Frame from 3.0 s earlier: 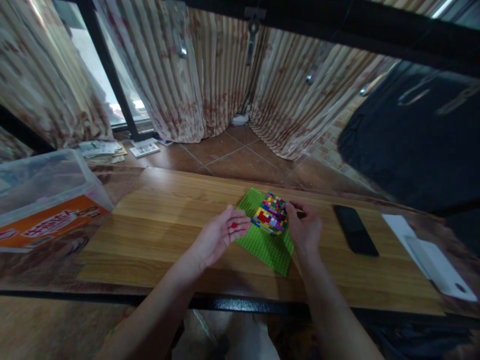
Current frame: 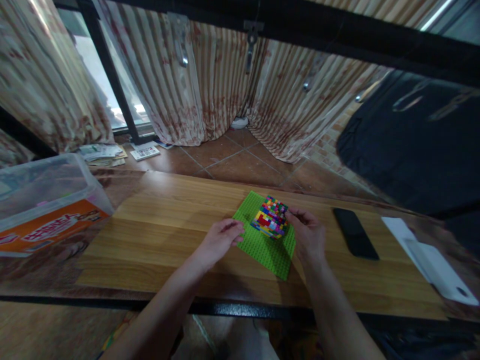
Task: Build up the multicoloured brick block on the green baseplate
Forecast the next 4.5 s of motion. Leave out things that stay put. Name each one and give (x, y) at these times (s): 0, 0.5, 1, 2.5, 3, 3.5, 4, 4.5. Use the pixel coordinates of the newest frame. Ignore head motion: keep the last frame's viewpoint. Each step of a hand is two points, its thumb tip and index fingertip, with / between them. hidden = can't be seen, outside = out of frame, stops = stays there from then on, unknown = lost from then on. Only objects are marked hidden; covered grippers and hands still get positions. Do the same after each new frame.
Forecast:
green baseplate with multicoloured brick block: (265, 231) (265, 231) (265, 231) (259, 236) (254, 242) stops
left hand: (245, 227)/(244, 230) (246, 229)/(245, 232) (247, 230)/(245, 232) (238, 221)/(239, 220) (248, 232)/(248, 214) (251, 235)/(259, 220) (252, 234)/(256, 221) (252, 235)/(255, 221)
right hand: (287, 213)/(288, 211) (278, 210)/(279, 211) (278, 211)/(272, 205) (270, 213)/(265, 213) (260, 222)/(257, 220) (262, 221)/(258, 222) (260, 222)/(258, 222) (284, 214)/(283, 215)

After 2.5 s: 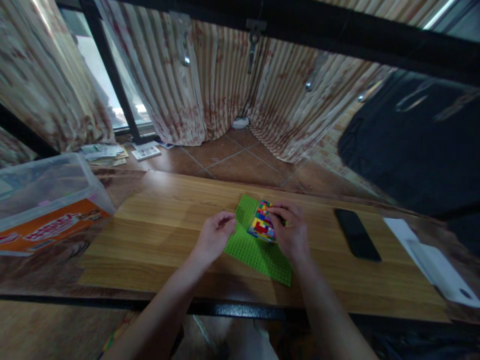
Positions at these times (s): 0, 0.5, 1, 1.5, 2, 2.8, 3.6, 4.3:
left hand: (239, 222)/(240, 220) (249, 232)/(249, 214) (252, 235)/(260, 220) (253, 234)/(257, 221) (253, 235)/(256, 221) (253, 235)/(256, 221) (253, 234)/(256, 221) (256, 243)/(255, 219)
right hand: (271, 213)/(266, 213) (261, 222)/(258, 220) (263, 221)/(259, 222) (261, 222)/(259, 222) (285, 214)/(284, 215) (278, 218)/(277, 219) (274, 220)/(278, 223) (282, 211)/(281, 220)

